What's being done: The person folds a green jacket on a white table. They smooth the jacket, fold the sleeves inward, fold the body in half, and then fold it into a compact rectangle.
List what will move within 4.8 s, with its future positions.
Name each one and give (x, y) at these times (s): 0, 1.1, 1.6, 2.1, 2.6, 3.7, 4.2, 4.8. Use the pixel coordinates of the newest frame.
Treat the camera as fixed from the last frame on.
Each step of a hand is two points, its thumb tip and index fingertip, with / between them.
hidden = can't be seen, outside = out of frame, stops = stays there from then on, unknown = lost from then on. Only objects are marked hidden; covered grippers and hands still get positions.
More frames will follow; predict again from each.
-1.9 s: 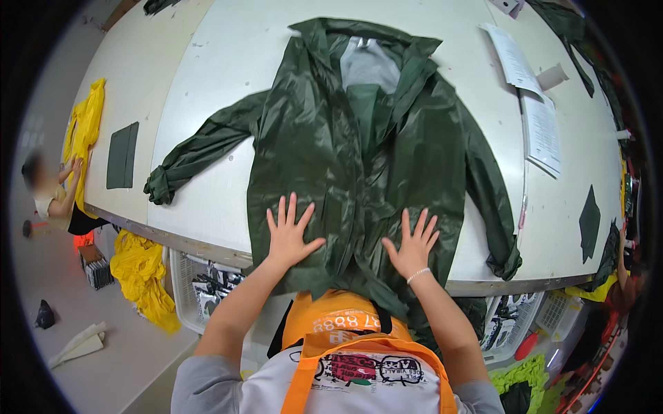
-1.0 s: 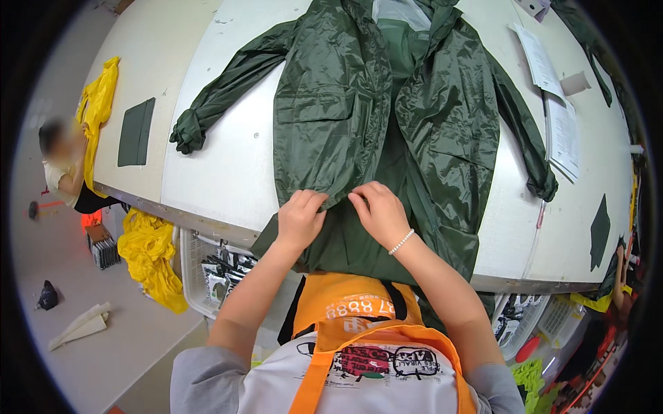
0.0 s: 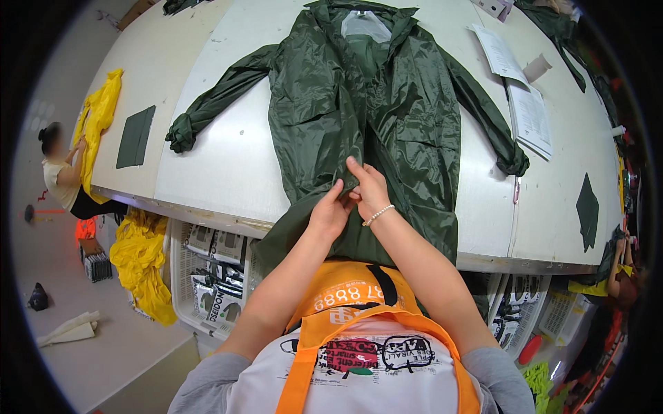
dark green rain jacket: (365, 124) (366, 124) (366, 127) (366, 132) (368, 134) (368, 137) (366, 142) (362, 143)
left hand: (338, 180)/(348, 180) (335, 192)/(337, 192) (334, 190)/(337, 191) (356, 199)/(361, 201) (358, 198)/(361, 201) (358, 205)/(361, 208) (350, 212)/(353, 215) (345, 251)/(350, 261)
right hand: (350, 158)/(353, 167) (393, 209)/(398, 204) (476, 186)/(470, 196) (377, 210)/(376, 219) (354, 222)/(362, 222) (358, 223)/(358, 223) (361, 217)/(361, 218) (367, 191)/(362, 185)

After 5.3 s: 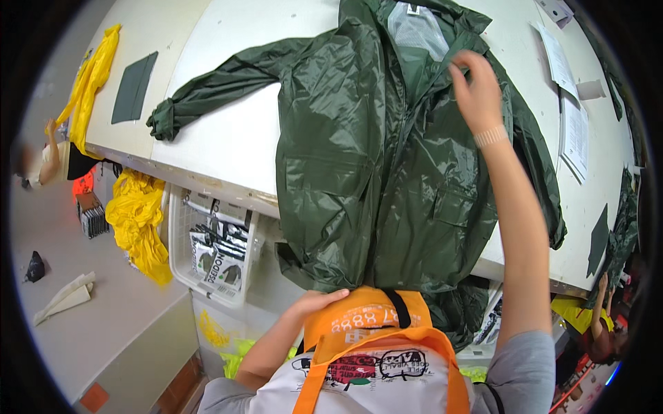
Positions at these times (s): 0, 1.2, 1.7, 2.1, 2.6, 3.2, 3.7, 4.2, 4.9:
dark green rain jacket: (388, 160) (411, 135) (409, 136) (429, 93) (430, 92) (413, 123) (415, 121) (413, 128) (415, 116)
left hand: (345, 292)/(338, 302) (337, 129)/(325, 97) (344, 8)/(318, 13) outside (421, 27)/(422, 15) (421, 95)/(420, 59) (429, 98)/(421, 58) unknown
right hand: (451, 69)/(456, 62) (470, 169)/(489, 146) (500, 58)/(508, 64) (475, 10)/(478, 17) (417, 82)/(426, 79) (420, 160)/(426, 152) (422, 145)/(435, 140) (410, 174)/(415, 160) (422, 146)/(420, 143)

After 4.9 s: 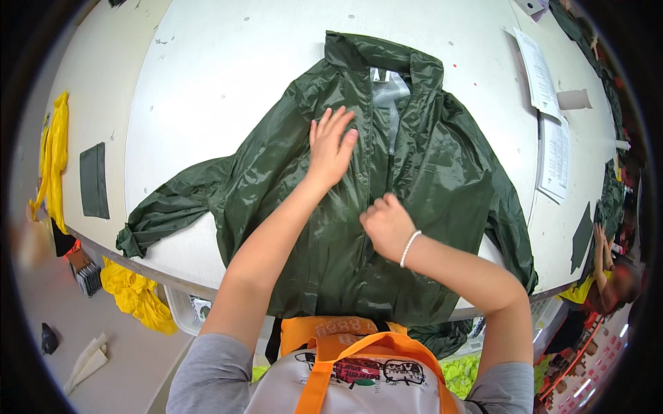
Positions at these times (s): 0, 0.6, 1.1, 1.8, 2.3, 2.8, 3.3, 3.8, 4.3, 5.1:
left hand: (356, 135)/(351, 114) (365, 92)/(339, 89) (364, 89)/(350, 93) (371, 81)/(364, 92) (359, 90)/(352, 88) (353, 174)/(334, 181) (357, 171)/(350, 184) (333, 160)/(335, 156) (282, 177)/(271, 182) (316, 50)/(306, 79)
right hand: (376, 229)/(373, 226) (377, 108)/(396, 93) (391, 92)/(395, 85) (380, 91)/(381, 86) (375, 126)/(387, 94) (365, 185)/(369, 181) (353, 187)/(360, 183) (370, 181)/(368, 182) (470, 147)/(472, 142) (449, 68)/(454, 94)

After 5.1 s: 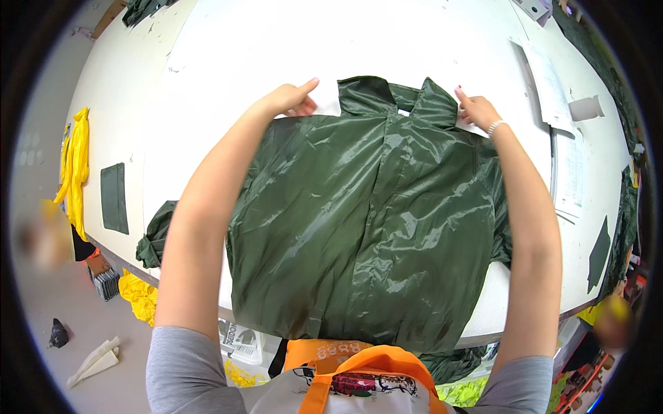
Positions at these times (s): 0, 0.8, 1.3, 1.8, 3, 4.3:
left hand: (320, 79)/(313, 107) (333, 73)/(328, 73) (369, 56)/(357, 34) (226, 245)/(232, 249) (268, 243)/(246, 225) (358, 225)/(355, 228)
right hand: (455, 88)/(462, 115) (468, 78)/(469, 80) (437, 76)/(440, 69) (491, 261)/(480, 272) (457, 251)/(480, 238) (362, 238)/(369, 230)

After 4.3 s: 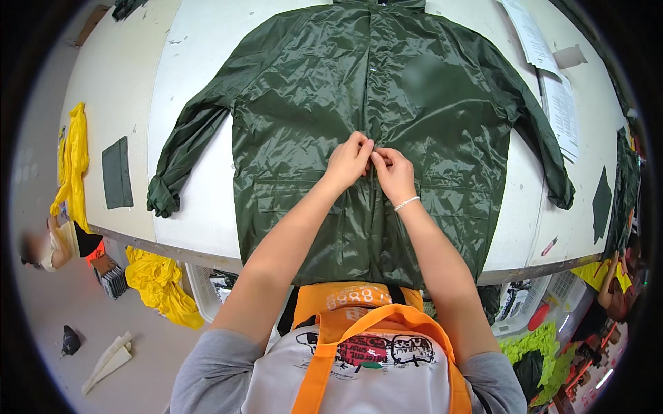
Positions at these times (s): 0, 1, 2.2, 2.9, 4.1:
dark green rain jacket: (371, 135) (376, 145) (376, 166) (383, 168) (395, 155)
left hand: (368, 142)/(365, 149) (375, 192)/(360, 198) (364, 255)/(363, 232) (378, 255)/(363, 263) (376, 253)/(377, 228)
right hand: (373, 157)/(378, 151) (379, 205)/(387, 196) (400, 249)/(411, 226) (386, 269)/(389, 267) (512, 222)/(509, 219)

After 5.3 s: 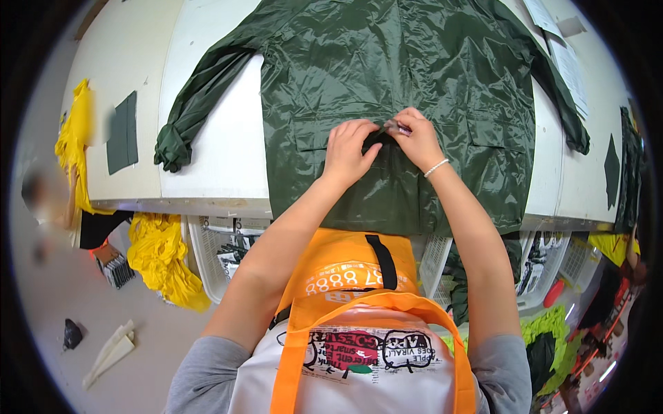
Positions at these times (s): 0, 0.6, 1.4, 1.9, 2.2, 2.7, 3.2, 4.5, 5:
dark green rain jacket: (399, 98) (392, 85) (391, 75) (394, 72) (391, 76) (393, 77) (398, 83) (399, 93) (400, 94)
small pink thread snips: (399, 128) (389, 87) (388, 83) (396, 89) (400, 86) (397, 82) (402, 80) (398, 110) (381, 113)
left hand: (375, 143)/(374, 129) (380, 105)/(380, 106) (380, 98)/(382, 100) (380, 99)/(383, 100) (380, 99)/(383, 100) (302, 107)/(299, 103) (381, 134)/(384, 112) (371, 133)/(368, 123) (371, 132)/(368, 122)
right hand: (389, 130)/(391, 125) (397, 99)/(400, 95) (394, 104)/(404, 101) (396, 105)/(404, 106) (400, 100)/(408, 101) (392, 89)/(394, 98) (394, 86)/(395, 91) (388, 116)/(390, 114) (383, 122)/(386, 119)

